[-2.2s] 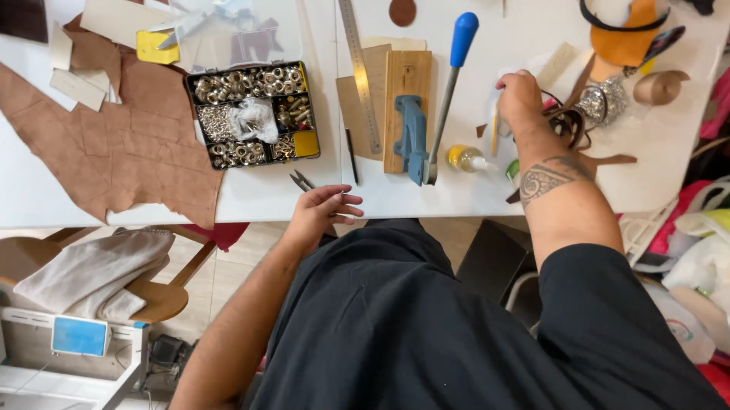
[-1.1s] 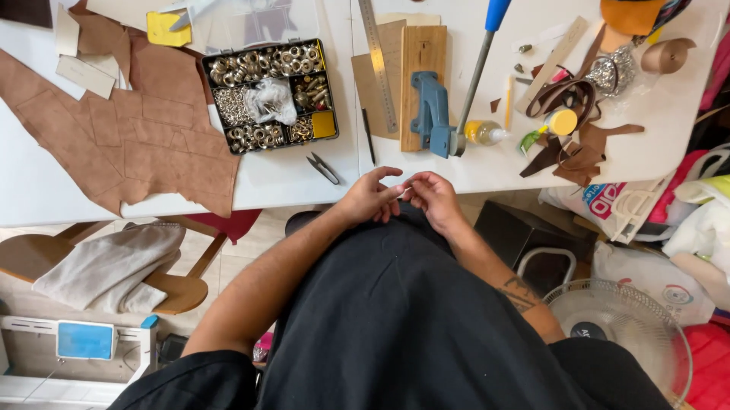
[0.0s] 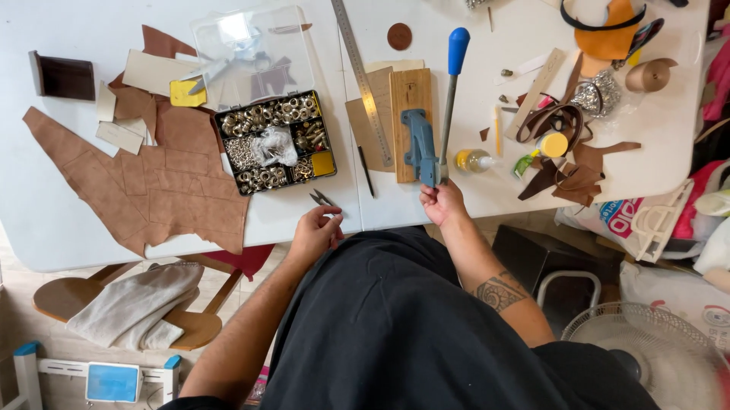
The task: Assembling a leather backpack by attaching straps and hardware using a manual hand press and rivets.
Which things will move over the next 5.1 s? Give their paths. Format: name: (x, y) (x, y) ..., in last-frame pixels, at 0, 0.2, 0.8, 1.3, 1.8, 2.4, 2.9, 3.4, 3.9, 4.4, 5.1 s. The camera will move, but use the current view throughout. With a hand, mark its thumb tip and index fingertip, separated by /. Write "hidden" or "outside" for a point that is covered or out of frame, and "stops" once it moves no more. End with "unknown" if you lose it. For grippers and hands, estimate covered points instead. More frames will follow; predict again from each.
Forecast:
left hand: (339, 216)/(341, 212) (340, 215)/(342, 211) (338, 215)/(341, 210) (339, 216)/(342, 211) (339, 218)/(342, 213) (339, 218)/(343, 214) (351, 218)/(367, 200) (379, 211)/(388, 204) (399, 193)/(406, 181) (416, 182)/(420, 173) (413, 183)/(413, 175)

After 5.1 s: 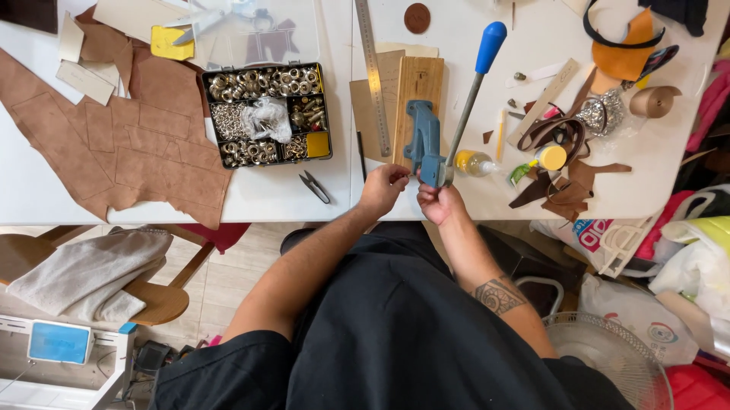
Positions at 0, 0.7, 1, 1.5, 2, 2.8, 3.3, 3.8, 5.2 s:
left hand: (407, 180)/(408, 173) (408, 183)/(409, 173) (408, 184)/(409, 174) (405, 181)/(407, 173) (403, 180)/(408, 178) (402, 180)/(404, 183) (402, 182)/(404, 185) (405, 181)/(409, 180) (414, 189)/(413, 190)
right hand: (431, 176)/(427, 168) (425, 183)/(427, 173) (424, 181)/(426, 173) (429, 175)/(428, 167) (427, 178)/(424, 168) (426, 180)/(427, 170) (426, 177)/(427, 165) (428, 169)/(431, 166) (410, 190)/(412, 188)

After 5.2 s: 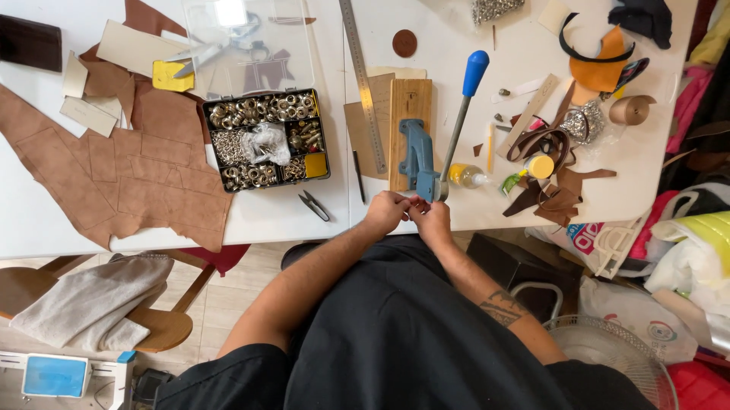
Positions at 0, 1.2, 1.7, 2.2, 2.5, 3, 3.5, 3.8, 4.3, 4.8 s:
clear-lidded compartment box of eyelets and rivets: (267, 140) (267, 140) (277, 142) (269, 142) (266, 138) (265, 133) (265, 141) (264, 140) (294, 202) (436, 205)
left hand: (412, 203)/(411, 204) (257, 144)/(251, 127) (200, 63)/(197, 67) (215, 122)/(223, 130) (337, 186)/(333, 144) (293, 164)/(255, 126) (234, 151)/(202, 146) (227, 148)/(221, 151) (239, 211)/(233, 199) (373, 207)/(368, 180)
right hand: (408, 204)/(410, 202) (414, 186)/(419, 195) (418, 193)/(419, 201) (414, 219)/(413, 216) (406, 221)/(405, 218) (408, 232)/(408, 228) (322, 172)/(338, 156) (305, 146)/(331, 145) (339, 202)/(347, 196) (525, 250)/(506, 221)

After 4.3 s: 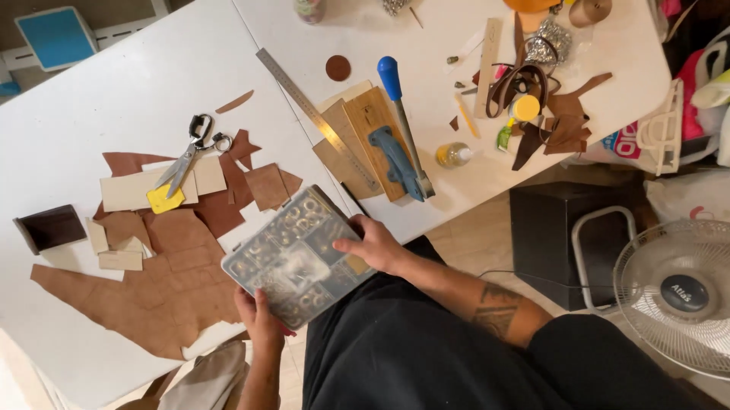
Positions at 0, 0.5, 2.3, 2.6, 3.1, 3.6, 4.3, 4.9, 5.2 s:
clear-lidded compartment box of eyelets and rivets: (299, 257) (420, 208) hidden hidden hidden hidden hidden hidden hidden
brown leather backpack with tan straps: hidden hidden hidden hidden outside outside outside (231, 404) (331, 312)
left hand: (255, 289)/(248, 278) (338, 252)/(338, 218) (380, 402)/(366, 387) outside outside outside outside outside outside
right hand: (332, 243)/(341, 231) (510, 221)/(486, 195) (312, 330)/(303, 307) outside outside outside outside outside outside

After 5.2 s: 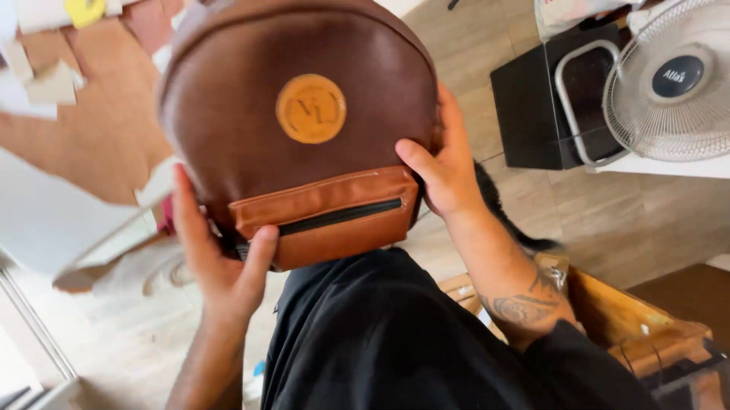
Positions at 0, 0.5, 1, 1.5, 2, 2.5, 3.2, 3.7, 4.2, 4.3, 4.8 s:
brown leather backpack with tan straps: (302, 131) (328, 67) (220, 143) (235, 89) (224, 100) (244, 86) (196, 74) (166, 47) (177, 41) (171, 32) (153, 18)
left hand: (268, 227)/(178, 175) (301, 45)/outside (97, 95)/(87, 70) outside outside outside outside outside outside outside outside
right hand: (403, 144)/(425, 82) (429, 7)/outside (283, 56)/outside (166, 14)/outside outside outside outside outside outside outside outside

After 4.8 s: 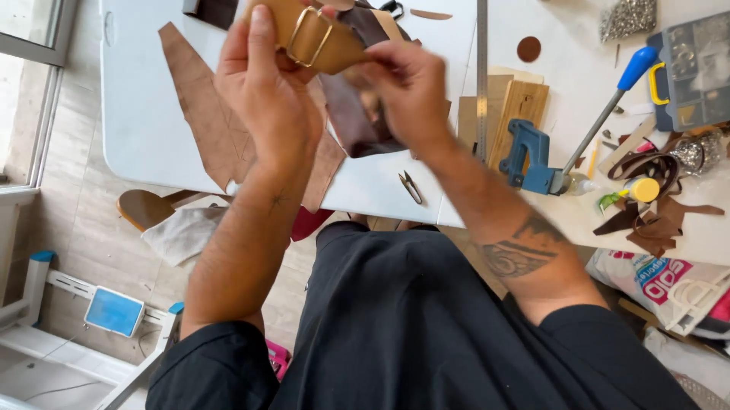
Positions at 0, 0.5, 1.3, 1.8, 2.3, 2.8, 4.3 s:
brown leather backpack with tan straps: (359, 91) (395, 124) (396, 141) stops
left hand: (257, 10)/outside (344, 176)/(351, 172) (383, 200)/(389, 200) (387, 196)/(394, 190) (416, 217)/(420, 209) (397, 215)/(399, 208) (421, 233)/(411, 183)
right hand: (357, 62)/(354, 63) (422, 189)/(423, 187) (418, 225)/(430, 207) (421, 221)/(419, 216) (421, 221)/(418, 214) (410, 214)/(405, 213) (419, 216)/(424, 211)

